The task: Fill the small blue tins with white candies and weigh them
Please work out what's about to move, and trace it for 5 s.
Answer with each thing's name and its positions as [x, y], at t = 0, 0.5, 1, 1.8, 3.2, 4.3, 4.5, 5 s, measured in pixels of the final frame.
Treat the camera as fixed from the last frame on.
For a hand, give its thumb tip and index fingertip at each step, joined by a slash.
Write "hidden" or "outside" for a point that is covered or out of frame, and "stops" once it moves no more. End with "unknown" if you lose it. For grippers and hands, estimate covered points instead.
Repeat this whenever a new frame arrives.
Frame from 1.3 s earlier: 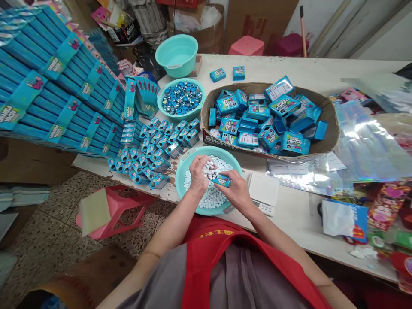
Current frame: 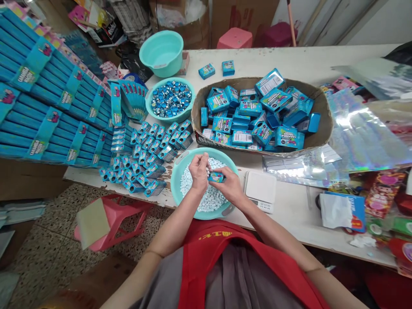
small blue candy tin: [216, 177] [219, 180] [270, 184] stops
small blue candy tin: [222, 124] [222, 124] [220, 122] [224, 187] [284, 197] [219, 187] stops
left hand: [205, 153]/[206, 162] [201, 159]/[200, 163] [224, 125]/[228, 115] [220, 183]/[219, 187] [216, 172]/[212, 173] [206, 163]/[205, 168] [207, 160]/[205, 166] [209, 157]/[208, 164]
right hand: [210, 179]/[212, 172] [218, 183]/[221, 173] [270, 184]/[279, 179] [234, 185]/[233, 178] [255, 183]/[259, 185] [210, 190]/[217, 181] [210, 189]/[217, 180] [213, 186]/[218, 177]

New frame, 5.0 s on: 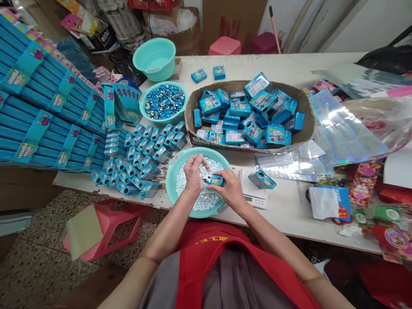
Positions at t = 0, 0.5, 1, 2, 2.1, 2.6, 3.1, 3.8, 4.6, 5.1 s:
small blue candy tin: [214, 180] [215, 181] [214, 178] [226, 179] [225, 179] [212, 181] [212, 177] [211, 179] [216, 179] [263, 220]
left hand: [202, 153]/[201, 160] [201, 154]/[202, 160] [204, 154]/[204, 159] [213, 174]/[210, 174] [210, 174]/[207, 177] [197, 158]/[197, 162] [197, 154]/[198, 162] [195, 153]/[196, 160] [196, 153]/[197, 159] [236, 165]/[238, 165]
right hand: [207, 182]/[212, 174] [207, 181]/[212, 173] [208, 180]/[213, 171] [221, 181]/[226, 172] [220, 181]/[226, 173] [204, 185]/[210, 175] [205, 183]/[210, 173] [203, 183]/[208, 172] [209, 185]/[214, 173] [261, 225]/[264, 214]

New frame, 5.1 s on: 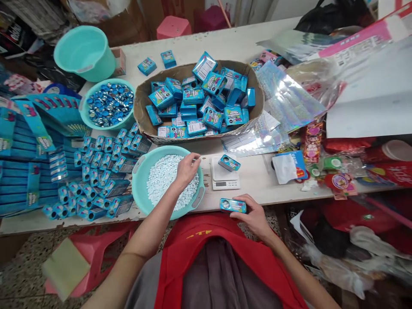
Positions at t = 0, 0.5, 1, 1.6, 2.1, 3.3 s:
small blue candy tin: [229, 163] [226, 159] [107, 179] [124, 169] hidden hidden
small blue candy tin: [233, 206] [244, 192] [227, 167] [227, 167] [229, 167] [156, 185]
left hand: [199, 160]/[202, 159] [225, 164]/[222, 155] [114, 177]/[98, 175] [129, 173]/[122, 167] [143, 167]/[141, 164] [145, 193]/[145, 181]
right hand: [229, 213]/[232, 201] [241, 194]/[245, 185] [241, 172]/[246, 166] [250, 181]/[251, 180] [226, 172]/[234, 164] [165, 187]/[168, 171]

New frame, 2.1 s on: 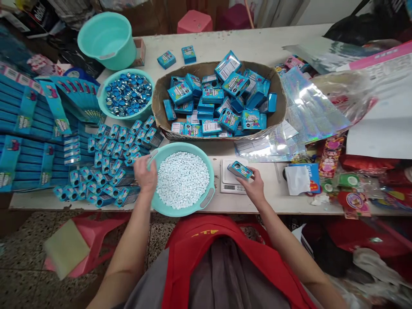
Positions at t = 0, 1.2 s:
small blue candy tin: [241, 171] [169, 180]
left hand: [155, 161]/[153, 157] [160, 187]/[160, 175]
right hand: [237, 176]/[246, 169] [178, 183]/[182, 168]

